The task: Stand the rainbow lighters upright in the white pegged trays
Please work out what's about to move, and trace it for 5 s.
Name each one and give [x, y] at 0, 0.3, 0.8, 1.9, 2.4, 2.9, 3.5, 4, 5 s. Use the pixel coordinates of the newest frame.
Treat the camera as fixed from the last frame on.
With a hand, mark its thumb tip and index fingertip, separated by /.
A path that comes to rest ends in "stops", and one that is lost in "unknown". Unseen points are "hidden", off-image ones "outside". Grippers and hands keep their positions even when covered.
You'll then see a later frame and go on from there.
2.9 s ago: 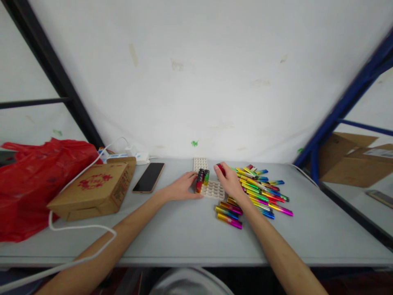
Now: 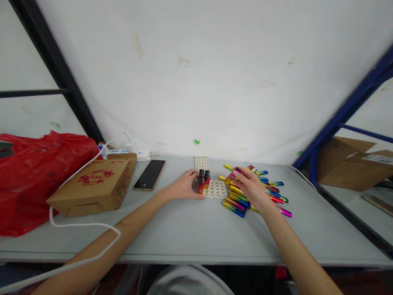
magenta and gold lighter: [234, 175] [226, 166] [222, 178] [221, 175] [210, 184] stops
silver and gold lighter: hidden hidden hidden hidden hidden hidden hidden [248, 168] [235, 173]
right hand: [233, 171]/[232, 171] [224, 156]/[223, 162] [212, 170]/[221, 183] [215, 174]/[218, 182] [207, 185]/[211, 188] [234, 171]/[233, 174] [250, 181]/[250, 181] [244, 163]/[249, 166] [224, 167]/[228, 181]

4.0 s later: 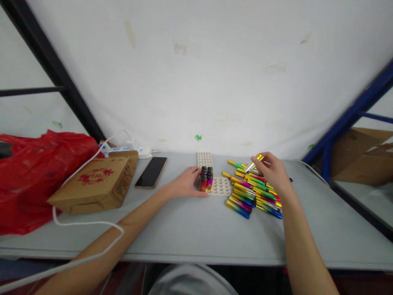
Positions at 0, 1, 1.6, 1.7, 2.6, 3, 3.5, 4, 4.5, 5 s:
silver and gold lighter: [254, 164] [239, 171] [233, 173] [232, 172] [215, 188] [207, 187] stops
silver and gold lighter: hidden hidden hidden hidden hidden hidden hidden [254, 167] [240, 158] [223, 175]
right hand: [249, 158]/[254, 162] [227, 163]/[232, 177] [222, 169]/[229, 181] [221, 168]/[226, 179] [210, 185]/[215, 188] [216, 176]/[220, 185] [253, 166]/[251, 166] [250, 170]/[249, 169] [237, 158]/[237, 158] [219, 166]/[215, 174]

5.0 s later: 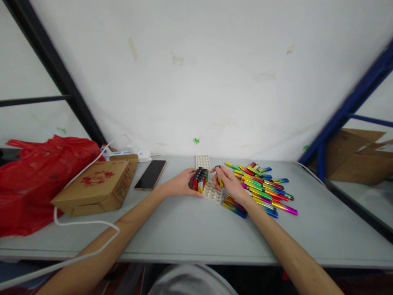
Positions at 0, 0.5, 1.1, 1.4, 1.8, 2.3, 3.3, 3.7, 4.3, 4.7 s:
silver and gold lighter: [219, 176] [221, 177] [222, 172] [215, 175] [211, 177] stops
green and gold lighter: [233, 166] [233, 166] [233, 166] [233, 166] [233, 166] [233, 166] [232, 168] [233, 160] [225, 170] [224, 175]
right hand: [214, 168]/[212, 175] [218, 164]/[223, 184] [223, 161]/[216, 174] [214, 169]/[214, 171] [211, 175]/[210, 173] [224, 170]/[222, 171] [234, 168]/[234, 169] [231, 159]/[232, 159] [219, 164]/[220, 171] [213, 170]/[223, 183]

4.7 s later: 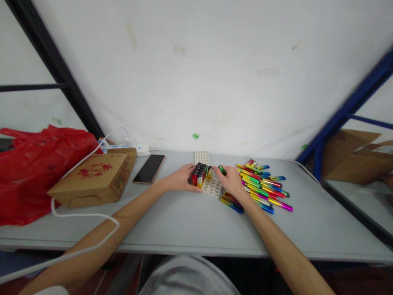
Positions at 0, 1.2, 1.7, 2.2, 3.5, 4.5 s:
green and gold lighter: [222, 170] [211, 174] stops
red and gold lighter: hidden hidden [248, 163] [249, 164] [241, 159] [225, 171]
right hand: [212, 166]/[221, 178] [210, 171]/[215, 178] [209, 173]/[215, 180] [252, 163]/[252, 167] [236, 157]/[237, 161] [217, 166]/[225, 179]

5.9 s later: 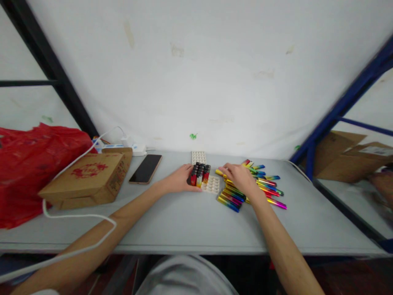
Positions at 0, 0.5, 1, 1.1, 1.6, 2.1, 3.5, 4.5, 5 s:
magenta and gold lighter: hidden [239, 179] [233, 170] [231, 166] [229, 168] [225, 173] [205, 179] stops
silver and gold lighter: hidden hidden hidden hidden hidden hidden hidden [258, 167] [249, 164]
right hand: [220, 169]/[223, 173] [235, 181]/[235, 182] [231, 173]/[232, 171] [230, 166]/[233, 165] [224, 160]/[227, 169] [216, 171]/[224, 179] [203, 179]/[211, 184] [256, 164]/[253, 163] [242, 163]/[248, 162]

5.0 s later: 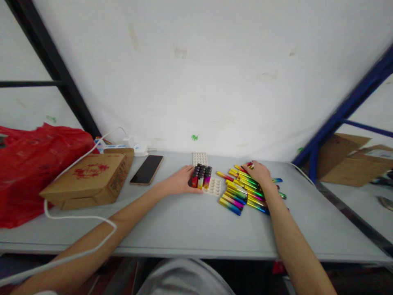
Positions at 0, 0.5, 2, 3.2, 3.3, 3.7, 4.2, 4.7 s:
silver and gold lighter: [251, 166] [255, 160] [221, 171] [205, 185] stops
green and gold lighter: hidden hidden hidden hidden hidden [252, 174] [249, 169] [242, 163]
right hand: [244, 165]/[250, 164] [247, 161]/[250, 152] [214, 168]/[216, 174] [205, 184]/[212, 190] [210, 177]/[216, 187] [249, 173]/[250, 174] [250, 171]/[250, 169] [244, 156]/[243, 159]

